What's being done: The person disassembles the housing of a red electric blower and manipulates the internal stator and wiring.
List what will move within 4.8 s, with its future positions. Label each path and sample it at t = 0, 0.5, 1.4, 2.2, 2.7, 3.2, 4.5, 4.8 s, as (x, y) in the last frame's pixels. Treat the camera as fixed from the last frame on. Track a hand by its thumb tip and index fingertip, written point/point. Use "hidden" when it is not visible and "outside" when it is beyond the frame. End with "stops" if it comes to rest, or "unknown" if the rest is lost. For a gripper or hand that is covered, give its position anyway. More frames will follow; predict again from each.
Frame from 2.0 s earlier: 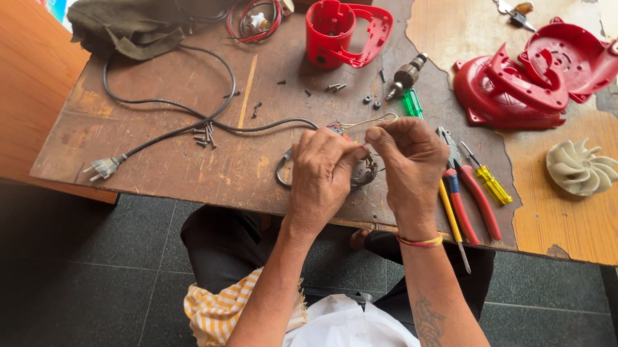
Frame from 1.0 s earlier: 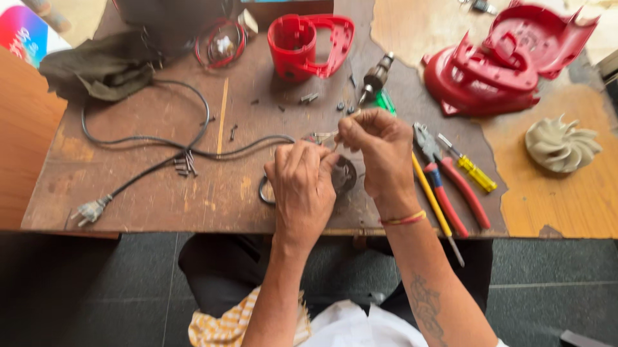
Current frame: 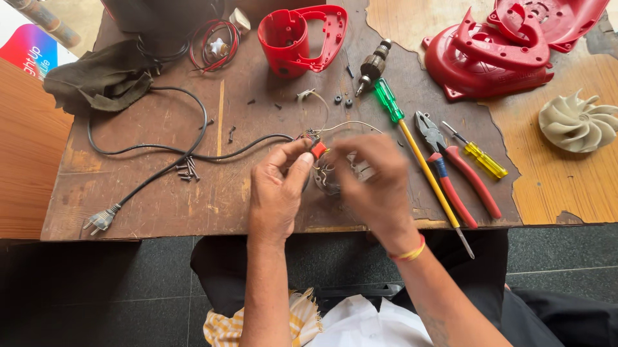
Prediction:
left hand: (310, 156)/(313, 141) (299, 161)/(277, 127) (283, 161)/(262, 137) (275, 146)/(275, 133) (290, 159)/(272, 129) (285, 166)/(282, 152) (346, 198)/(318, 137) (352, 196)/(314, 140)
right hand: (329, 157)/(332, 145) (307, 173)/(309, 168) (312, 172)/(308, 172) (309, 174)/(306, 170) (355, 147)/(365, 139) (392, 150)/(394, 143) (346, 168)/(349, 163) (364, 154)/(369, 150)

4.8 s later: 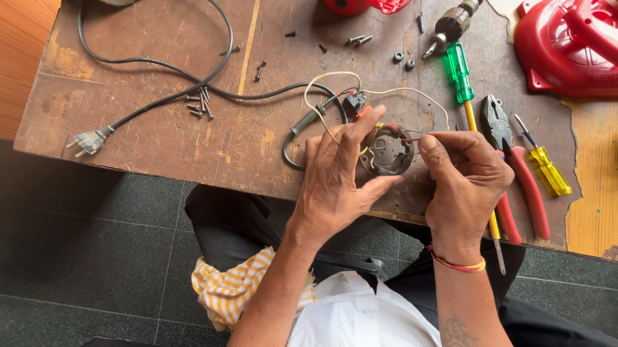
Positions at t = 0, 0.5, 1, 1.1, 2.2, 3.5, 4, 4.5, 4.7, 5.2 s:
round motor stator with wires: (387, 149) (385, 156) (391, 153) (390, 151) (389, 149) (388, 156) (393, 156) (394, 156) (395, 158) (404, 148)
left hand: (396, 186)/(376, 110) (404, 187)/(388, 125) (402, 183)/(383, 123) (398, 181)/(385, 131) (389, 180)/(375, 168) (384, 181)/(373, 171) (383, 180)/(376, 167) (388, 179)/(380, 166) (392, 182)/(383, 167) (388, 184)/(378, 175)
right hand: (425, 139)/(433, 136) (400, 151)/(402, 134) (416, 189)/(417, 179) (410, 195)/(413, 186) (424, 145)/(422, 136) (421, 139)/(433, 133) (424, 143)/(433, 135) (428, 156)/(429, 143) (431, 156)/(434, 146) (444, 141)/(446, 136)

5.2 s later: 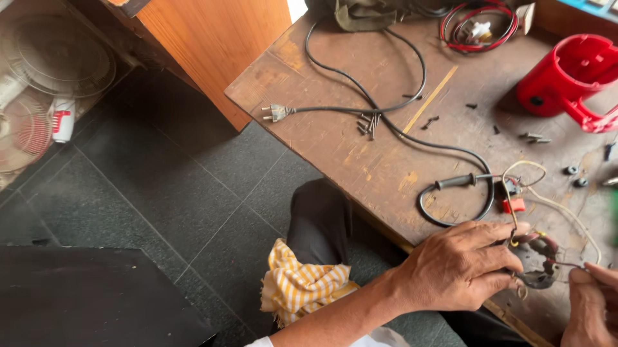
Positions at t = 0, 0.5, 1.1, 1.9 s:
round motor stator with wires: (533, 260) (534, 269) (534, 277) (534, 280)
left hand: (516, 285)/(509, 271) (522, 285)/(521, 269) (514, 283)/(521, 268) (499, 279)/(517, 273)
right hand: (574, 279)/(579, 275) (571, 284)/(585, 283) (572, 283)/(583, 277) (580, 291)/(590, 282)

